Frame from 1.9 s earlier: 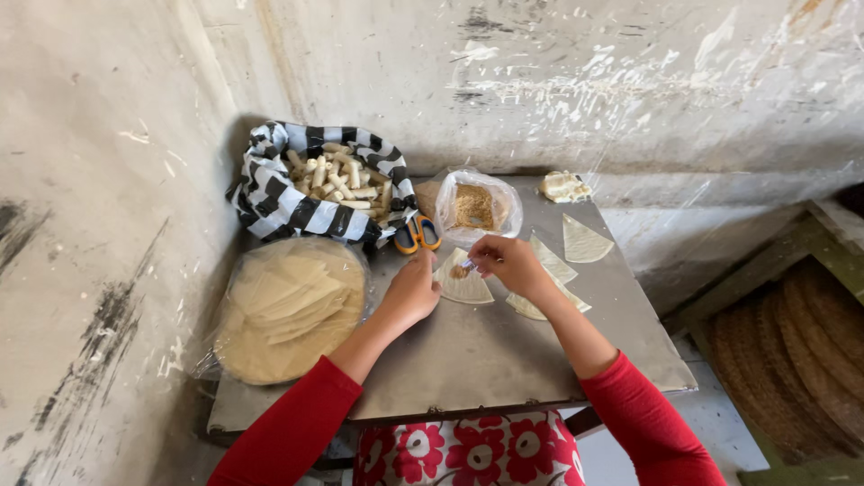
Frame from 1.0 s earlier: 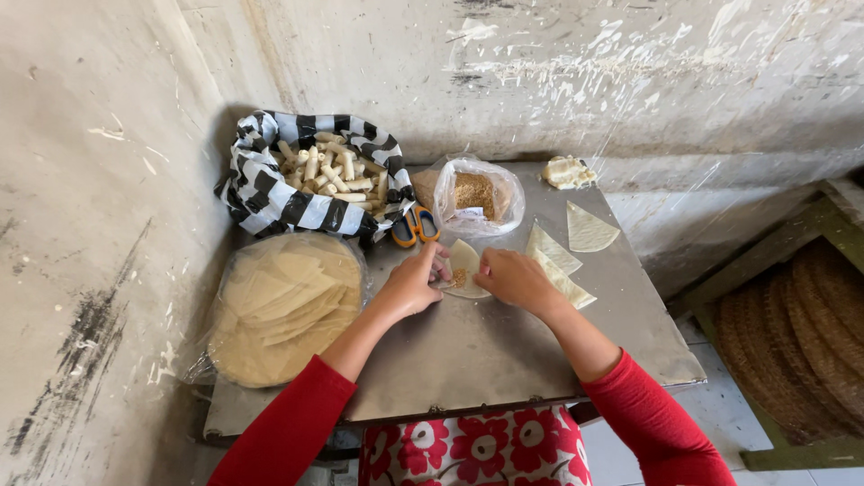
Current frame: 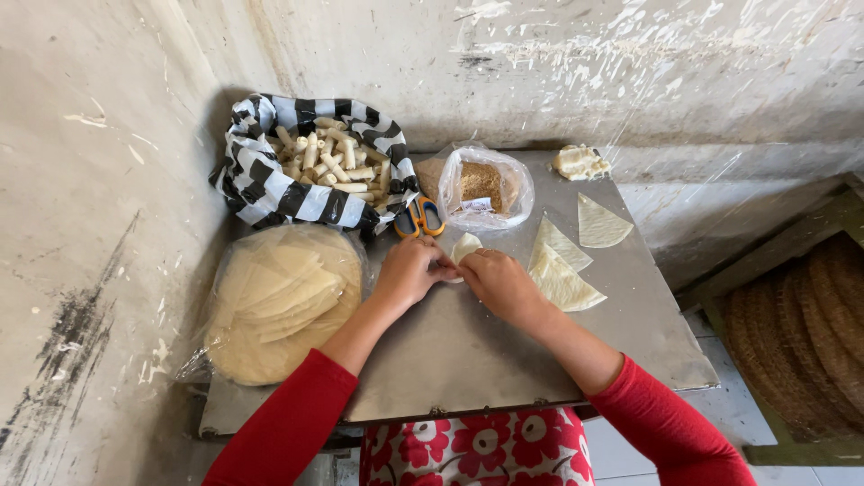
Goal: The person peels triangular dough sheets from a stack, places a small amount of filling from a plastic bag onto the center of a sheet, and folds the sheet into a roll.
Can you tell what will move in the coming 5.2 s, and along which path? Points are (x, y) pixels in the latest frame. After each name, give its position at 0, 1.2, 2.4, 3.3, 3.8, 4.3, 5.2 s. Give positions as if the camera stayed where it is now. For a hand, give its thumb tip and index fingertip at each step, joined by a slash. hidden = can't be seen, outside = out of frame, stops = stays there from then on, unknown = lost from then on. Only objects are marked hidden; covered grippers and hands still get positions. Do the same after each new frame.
small white printed scoop: (475, 205) (475, 205) (475, 205) (475, 205) (481, 189) (482, 184) hidden
triangular dough sheet: (463, 257) (465, 255) (463, 280) hidden hidden hidden hidden
triangular dough sheet: (548, 273) (548, 273) (548, 273) (516, 287) (502, 295) (469, 268) (470, 271)
left hand: (454, 276)/(446, 268) (460, 264)/(448, 260) (452, 251)/(435, 226) (513, 330)/(493, 314) (476, 296)/(464, 286) (444, 266)/(438, 249) (451, 279)/(445, 246)
right hand: (462, 269)/(467, 270) (472, 268)/(480, 264) (495, 292)/(473, 259) (453, 156)/(462, 155) (490, 181)/(490, 175) (491, 183)/(494, 180) (504, 268)/(486, 253)

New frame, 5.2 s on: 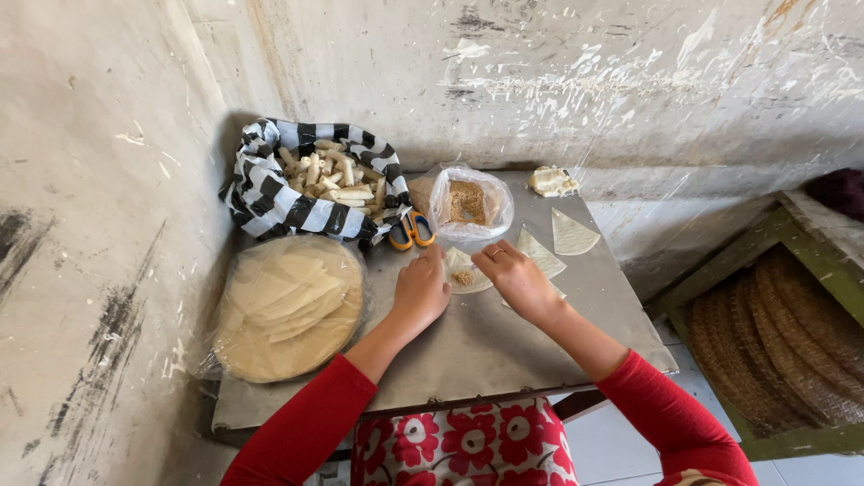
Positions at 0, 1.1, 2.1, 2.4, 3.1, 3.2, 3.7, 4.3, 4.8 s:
triangular dough sheet: (466, 274) (467, 277) (457, 267) (456, 265) (459, 269) (458, 269) (455, 274) (452, 249) hidden
triangular dough sheet: (553, 292) (553, 292) (553, 292) (553, 292) (553, 292) (553, 292) (553, 292) (553, 292) (519, 292)
left hand: (446, 286)/(440, 255) (454, 296)/(452, 262) (455, 281)/(445, 275) (452, 272)/(446, 269) (455, 275)/(448, 272) (454, 280)/(447, 274) (441, 272)/(430, 249) (424, 251)/(422, 225) (504, 338)/(507, 313)
right hand: (495, 273)/(479, 259) (480, 274)/(490, 265) (458, 275)/(464, 265) (465, 269)/(465, 264) (473, 274)/(467, 270) (468, 278)/(467, 270) (481, 284)/(463, 270) (459, 254)/(452, 239) (494, 233)/(491, 227)

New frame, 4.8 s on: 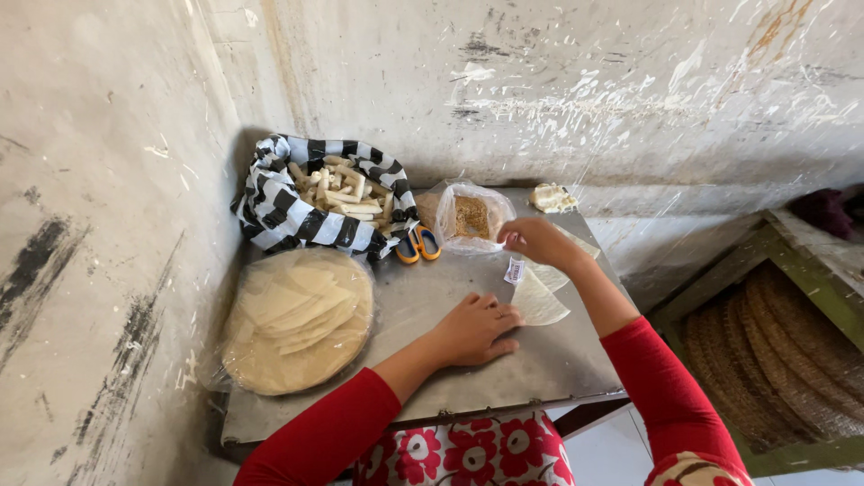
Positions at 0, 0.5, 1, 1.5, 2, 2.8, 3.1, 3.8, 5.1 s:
small white printed scoop: (514, 271) (491, 216) (485, 223) (487, 222) (465, 272) (472, 223) stops
triangular dough sheet: (537, 301) (462, 293) (474, 294) (460, 279) (459, 277) (464, 279) (458, 276) (459, 274) (455, 268)
left hand: (517, 349)/(519, 324) (467, 301)/(441, 279) (465, 289)/(466, 257) (450, 284)/(436, 266) (440, 289)/(430, 257) (447, 290)/(439, 261) (436, 288)/(434, 259) (451, 302)/(445, 265) (452, 284)/(447, 281)
right hand: (504, 246)/(501, 240) (494, 217)/(500, 207) (490, 214)/(492, 210) (490, 216)/(492, 216) (472, 265)/(472, 261) (492, 199)/(493, 198) (475, 281)/(488, 266) (466, 285)/(461, 255) (463, 284)/(463, 278)

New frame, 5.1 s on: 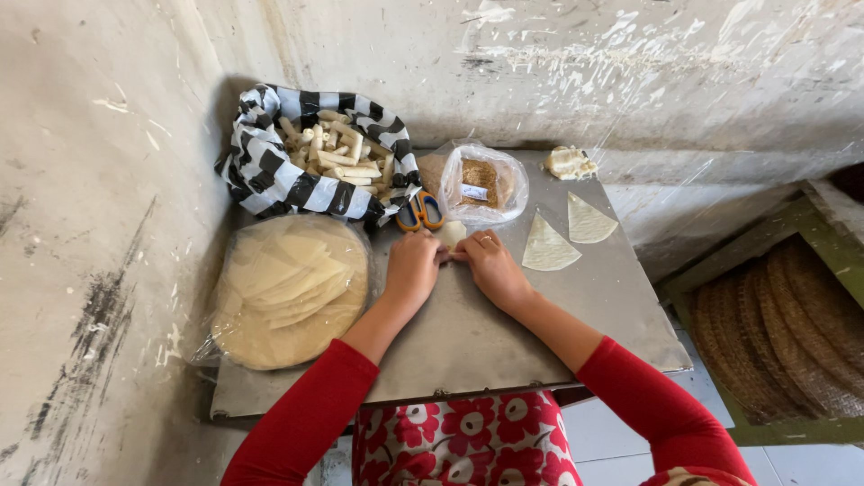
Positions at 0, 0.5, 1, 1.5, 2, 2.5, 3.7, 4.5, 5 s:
small white printed scoop: (474, 192) (474, 192) (474, 192) (474, 192) (474, 192) (474, 192) (488, 174) (479, 187) (481, 186)
triangular dough sheet: (451, 242) (451, 240) (450, 247) (455, 268) (458, 245) (430, 176) hidden hidden hidden
triangular dough sheet: (547, 246) (547, 246) (547, 246) (547, 246) (547, 246) (547, 246) (542, 244) (495, 263) (487, 251)
left hand: (448, 255)/(442, 252) (441, 254)/(439, 253) (446, 256)/(441, 255) (452, 278)/(440, 268) (430, 229)/(428, 209) (455, 234)/(448, 214) (531, 253)/(525, 244) (459, 271)/(454, 252) (458, 256)/(452, 231)
right hand: (459, 256)/(460, 249) (460, 250)/(462, 246) (466, 257)/(463, 250) (469, 270)/(471, 262) (487, 255)/(460, 224) (434, 174)/(438, 154) (493, 170)/(490, 163) (478, 180)/(477, 183) (491, 182)/(486, 183)

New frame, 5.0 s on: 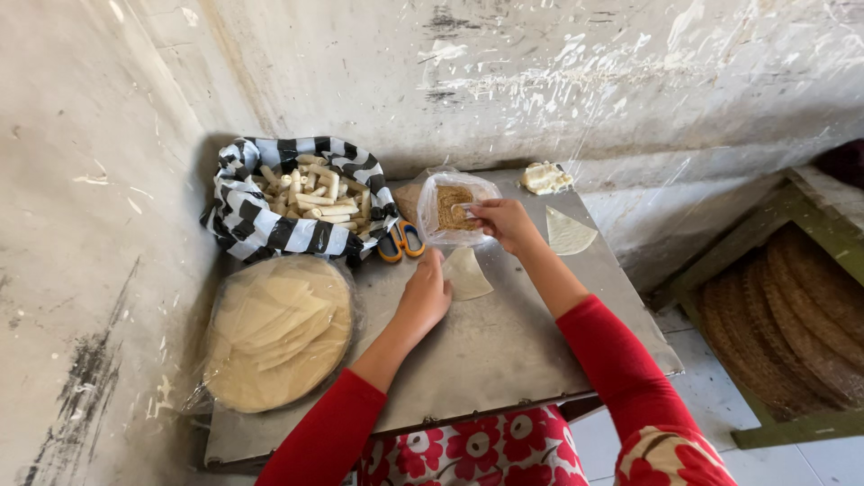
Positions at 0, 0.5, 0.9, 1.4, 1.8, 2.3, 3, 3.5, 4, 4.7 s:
small white printed scoop: (466, 212) (468, 277) (465, 211) stops
left hand: (448, 281)/(440, 258) (446, 286)/(439, 260) (444, 285)/(441, 261) (459, 307)/(452, 277) (459, 298)/(457, 290) (458, 275)/(453, 271) (461, 275)/(451, 275) (459, 282)/(456, 281) (457, 274)/(445, 253) (466, 269)/(447, 248)
right hand: (475, 207)/(471, 209) (474, 268)/(468, 260) (476, 211)/(474, 192) (487, 284)/(503, 276) (476, 275)/(475, 268) (472, 277)/(485, 263) (474, 277)/(480, 272) (476, 283)/(475, 280) (496, 312)/(477, 280) (474, 272)/(468, 255)

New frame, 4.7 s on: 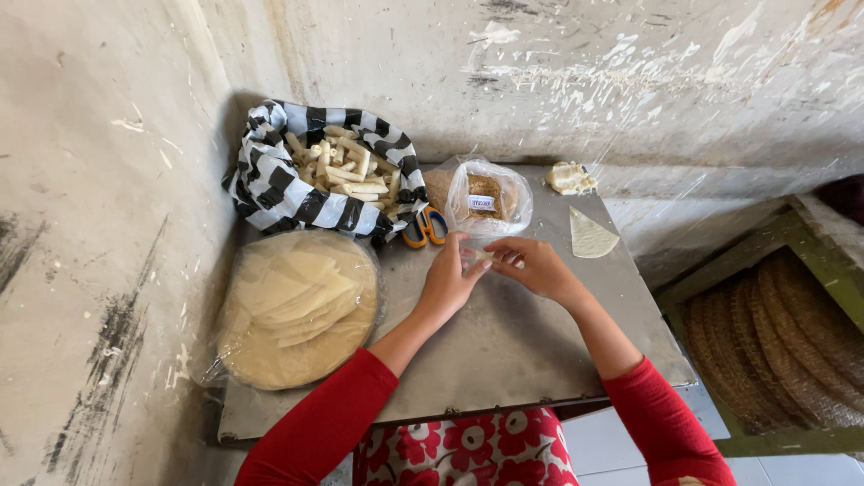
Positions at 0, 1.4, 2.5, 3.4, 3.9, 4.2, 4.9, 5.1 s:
triangular dough sheet: (481, 257) (478, 250) (463, 231) (480, 244) (480, 244) (479, 245) (456, 224) (384, 190)
left hand: (486, 262)/(469, 239) (480, 252)/(476, 246) (469, 241)/(462, 240) (477, 244)/(472, 240) (478, 246)/(475, 238) (476, 246)/(474, 237) (455, 229)/(452, 226) (376, 184)/(373, 186)
right hand: (493, 265)/(488, 248) (576, 214)/(557, 199) (516, 257)/(477, 230) (590, 223)/(564, 202) (546, 225)/(524, 218) (522, 240)/(492, 230) (526, 256)/(493, 250) (571, 246)/(566, 236)

